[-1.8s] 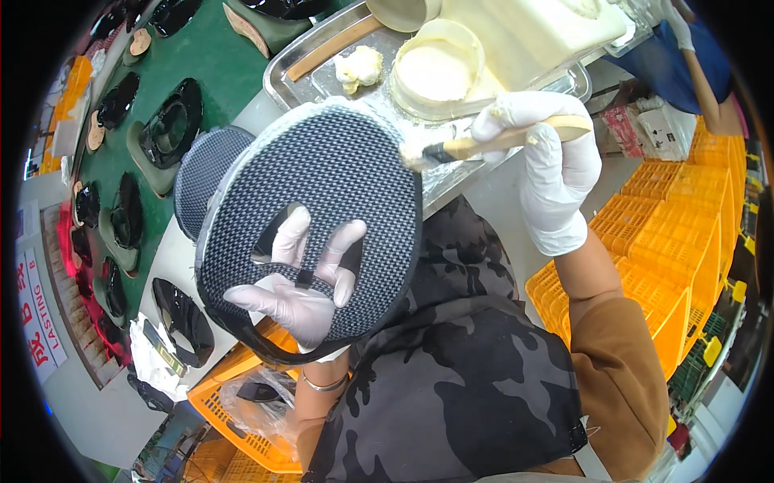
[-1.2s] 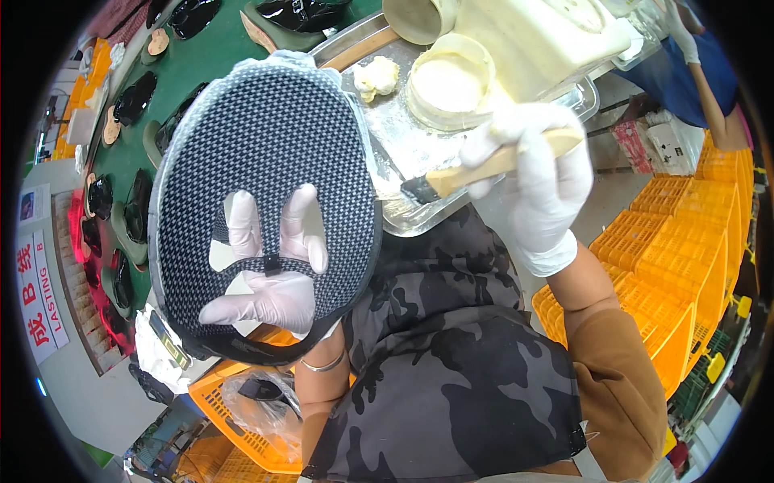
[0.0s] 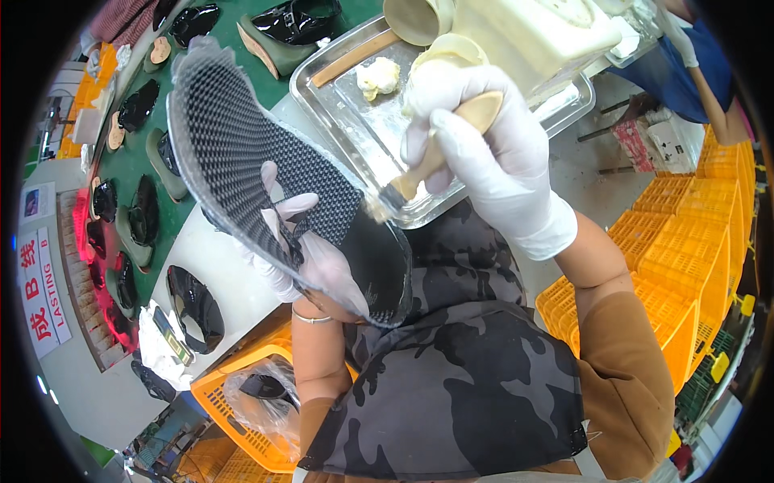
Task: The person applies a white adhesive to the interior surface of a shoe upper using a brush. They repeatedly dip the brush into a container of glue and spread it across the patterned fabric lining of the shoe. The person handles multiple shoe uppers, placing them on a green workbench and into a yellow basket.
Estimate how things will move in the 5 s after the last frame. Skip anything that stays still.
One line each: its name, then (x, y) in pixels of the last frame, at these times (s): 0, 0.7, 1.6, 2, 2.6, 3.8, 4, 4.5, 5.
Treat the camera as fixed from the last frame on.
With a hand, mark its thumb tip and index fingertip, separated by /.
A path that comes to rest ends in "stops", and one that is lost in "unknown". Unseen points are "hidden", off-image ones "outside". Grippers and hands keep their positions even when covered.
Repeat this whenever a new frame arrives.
wooden-handled glue brush: (433, 157) hidden (403, 133) (458, 154) (475, 217) outside outside outside (476, 54)
black shoe upper with houndstooth lining: (284, 193) (171, 185) (238, 305) (253, 291) (268, 305) (199, 254) (202, 256) (204, 267) (204, 267)
black shoe upper with houndstooth lining: (195, 309) (195, 309) (195, 309) (195, 309) (195, 309) (195, 309) (195, 309) (195, 309) (174, 373)
left hand: (285, 236)/(242, 199) (280, 236)/(174, 224) (276, 277)/(234, 198) (283, 287)/(240, 222) (279, 298)/(234, 216) (204, 271)/(204, 249) (216, 286)/(209, 269) (186, 341)/(165, 325) (160, 359)/(138, 350)
right hand: (446, 120)/(431, 103) (382, 238)/(335, 223) (392, 139)/(389, 91) (455, 129)/(448, 84) (504, 154)/(477, 139) outside outside outside (461, 51)/(456, 37)

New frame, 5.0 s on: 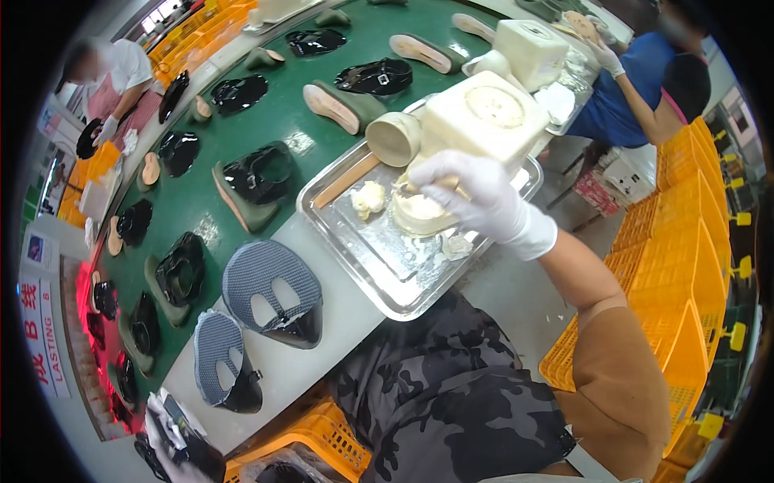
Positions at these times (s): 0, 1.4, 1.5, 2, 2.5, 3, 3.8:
wooden-handled glue brush: (433, 184) (450, 211) (446, 217) (434, 205) (432, 200) (462, 222) (450, 228)
black shoe upper with houndstooth lining: (193, 449) (395, 309) (394, 313) (385, 317) (367, 322) (337, 315) (318, 290)
left hand: (177, 436)/(156, 424) (368, 313)/(384, 298) (368, 312)/(385, 299) (358, 314)/(378, 293) (341, 324)/(349, 298) (319, 328)/(316, 298) (301, 317)/(288, 282)
right hand: (422, 184)/(418, 173) (449, 207)/(430, 195) (442, 214)/(423, 201) (421, 209)/(412, 205) (436, 190)/(424, 175) (494, 206)/(477, 192) (478, 203)/(474, 180)

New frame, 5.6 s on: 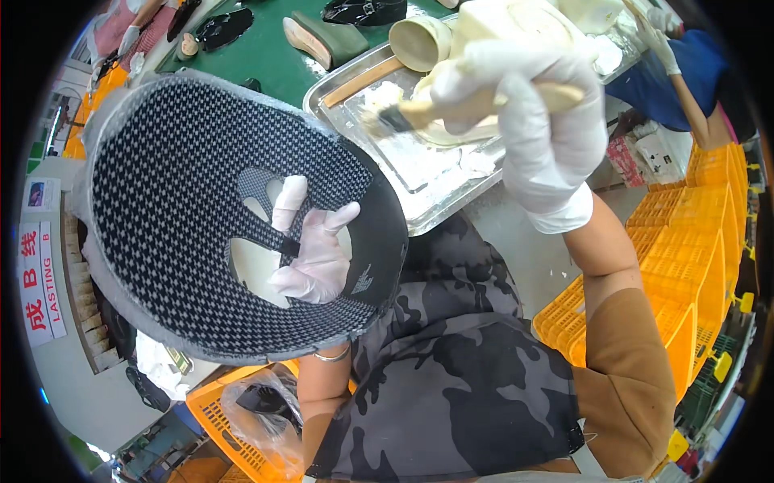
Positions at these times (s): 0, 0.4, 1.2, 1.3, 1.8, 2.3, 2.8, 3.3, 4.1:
wooden-handled glue brush: (466, 109) (447, 131) (453, 186) (464, 192) (476, 194) (492, 212) (474, 196) (455, 182) (432, 136)
black shoe upper with houndstooth lining: (242, 220) (246, 230) (264, 287) (277, 292) (268, 296) (262, 292) (250, 279) (238, 237) (275, 212)
left hand: (269, 297)/(260, 196) (286, 296)/(269, 217) (333, 306)/(280, 278) (338, 303)/(291, 264) (327, 302)/(278, 234) (321, 299)/(288, 290) (310, 290)/(260, 238) (266, 294)/(264, 205) (250, 274)/(286, 194)
right hand: (497, 85)/(462, 62) (487, 85)/(458, 75) (445, 170)/(438, 136) (460, 173)/(450, 135) (498, 139)/(473, 127) (525, 184)/(507, 148) (494, 188)/(490, 148) (455, 173)/(461, 154) (463, 104)/(453, 90)

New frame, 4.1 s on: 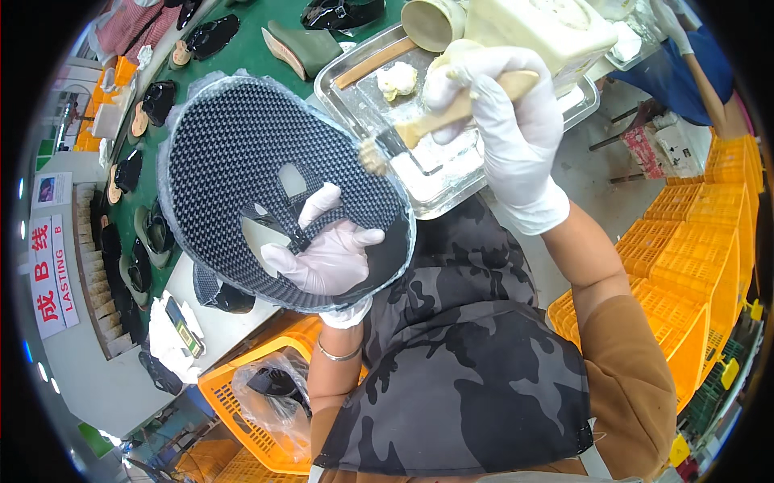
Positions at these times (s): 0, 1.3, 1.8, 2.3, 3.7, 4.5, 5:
wooden-handled glue brush: (445, 117) (500, 102) stops
black shoe upper with houndstooth lining: (285, 196) (297, 204) (310, 170) (342, 158) outside stops
left hand: (258, 260)/(294, 178) (272, 251)/(308, 194) (324, 208)/(346, 175) (402, 188)/(385, 151) (392, 222)/(386, 200) (389, 269)/(384, 247) (387, 284)/(383, 258)
right hand: (478, 83)/(468, 68) (537, 120)/(542, 99) (421, 244)/(401, 218) (480, 171)/(462, 185) outside outside outside

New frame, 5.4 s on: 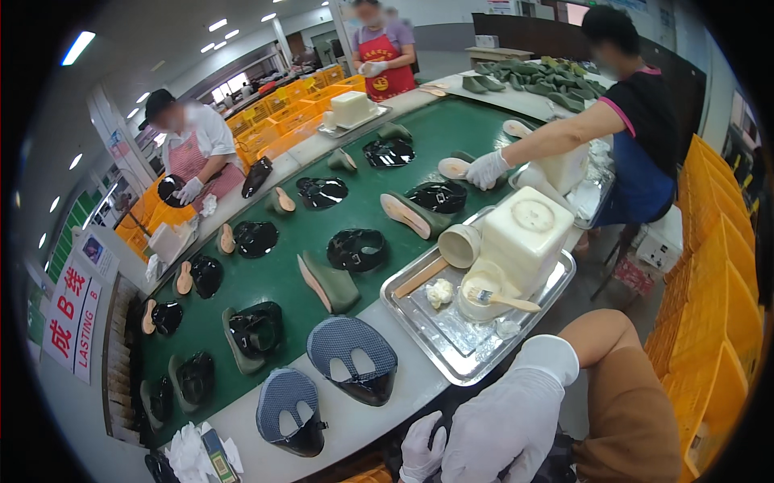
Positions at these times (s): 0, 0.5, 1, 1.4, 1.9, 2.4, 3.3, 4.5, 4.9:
left hand: (439, 435)/(437, 416) (444, 433)/(441, 418) (449, 431)/(446, 417) (458, 439)/(450, 422) (446, 436)/(435, 421) stops
right hand: outside (484, 406)/(466, 395) (562, 270)/(556, 239) (474, 178)/(475, 178) (485, 189)/(488, 192) (480, 189)/(480, 190) (479, 187)/(480, 190) (474, 189)/(484, 194) (486, 184)/(491, 187)

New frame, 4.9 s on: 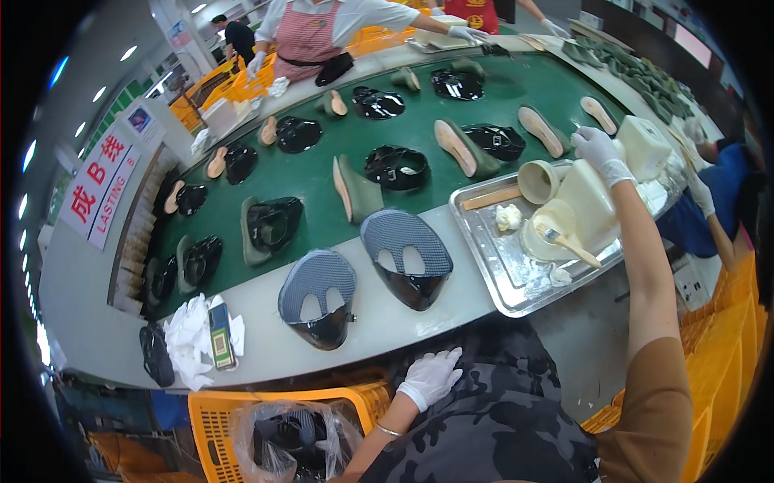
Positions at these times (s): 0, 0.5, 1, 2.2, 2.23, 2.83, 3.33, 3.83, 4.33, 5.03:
left hand: (458, 372)/(457, 350) (458, 370)/(454, 350) (457, 369)/(453, 349) (457, 367)/(452, 348) (457, 367)/(452, 348) (458, 368)/(452, 348) (455, 361)/(449, 345) (455, 359)/(447, 346) (452, 363)/(446, 344) (116, 416)/(123, 384)

